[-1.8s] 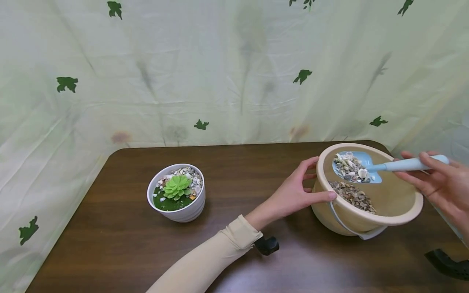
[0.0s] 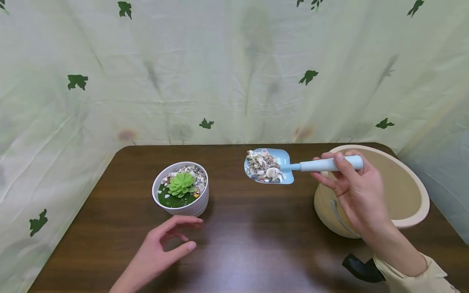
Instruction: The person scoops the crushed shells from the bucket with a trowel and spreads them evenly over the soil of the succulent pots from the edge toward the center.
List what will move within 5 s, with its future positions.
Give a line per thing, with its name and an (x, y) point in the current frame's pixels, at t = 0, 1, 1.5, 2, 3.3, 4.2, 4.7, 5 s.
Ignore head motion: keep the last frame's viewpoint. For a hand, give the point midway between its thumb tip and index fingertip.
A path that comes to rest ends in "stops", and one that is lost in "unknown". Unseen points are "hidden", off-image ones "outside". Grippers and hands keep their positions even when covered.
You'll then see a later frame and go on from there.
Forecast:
light blue trowel: (298, 167) (245, 177) (236, 180) (236, 175) (233, 169) stops
left hand: (190, 232) (159, 185) (166, 184) stops
right hand: (331, 161) (270, 166) (259, 168) (258, 163) (248, 154) stops

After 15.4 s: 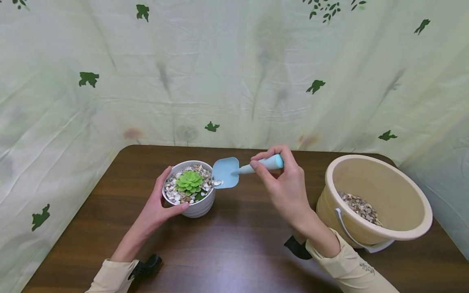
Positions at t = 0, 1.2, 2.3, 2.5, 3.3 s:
light blue trowel: (243, 170) (260, 166) (362, 169) (394, 166) (369, 182)
left hand: (174, 184) (168, 188) (222, 242) (250, 236) (328, 187)
right hand: (251, 162) (275, 157) (402, 164) (427, 160) (366, 176)

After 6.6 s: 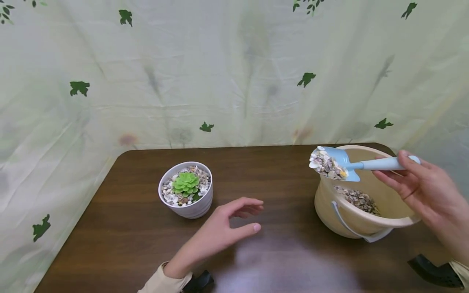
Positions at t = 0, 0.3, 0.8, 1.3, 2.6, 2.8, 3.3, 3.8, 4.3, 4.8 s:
light blue trowel: hidden (342, 163) (309, 161) (277, 165) (236, 181) (238, 178) (239, 175) (239, 173) (239, 169) (240, 165)
left hand: (255, 215) (210, 215) (154, 190) (162, 182) (170, 187) stops

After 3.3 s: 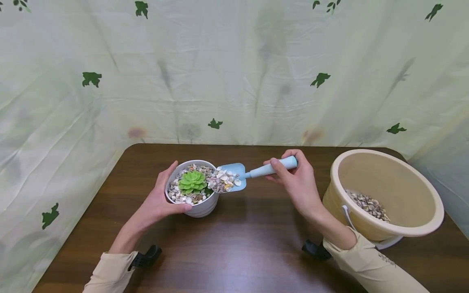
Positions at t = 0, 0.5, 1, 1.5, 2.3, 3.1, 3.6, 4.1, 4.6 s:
light blue trowel: (249, 174) (249, 172) (250, 168) (251, 164) stops
right hand: (269, 161) (268, 158) (268, 154) (267, 151) (266, 150) (265, 149) (264, 150) (263, 150) (267, 151)

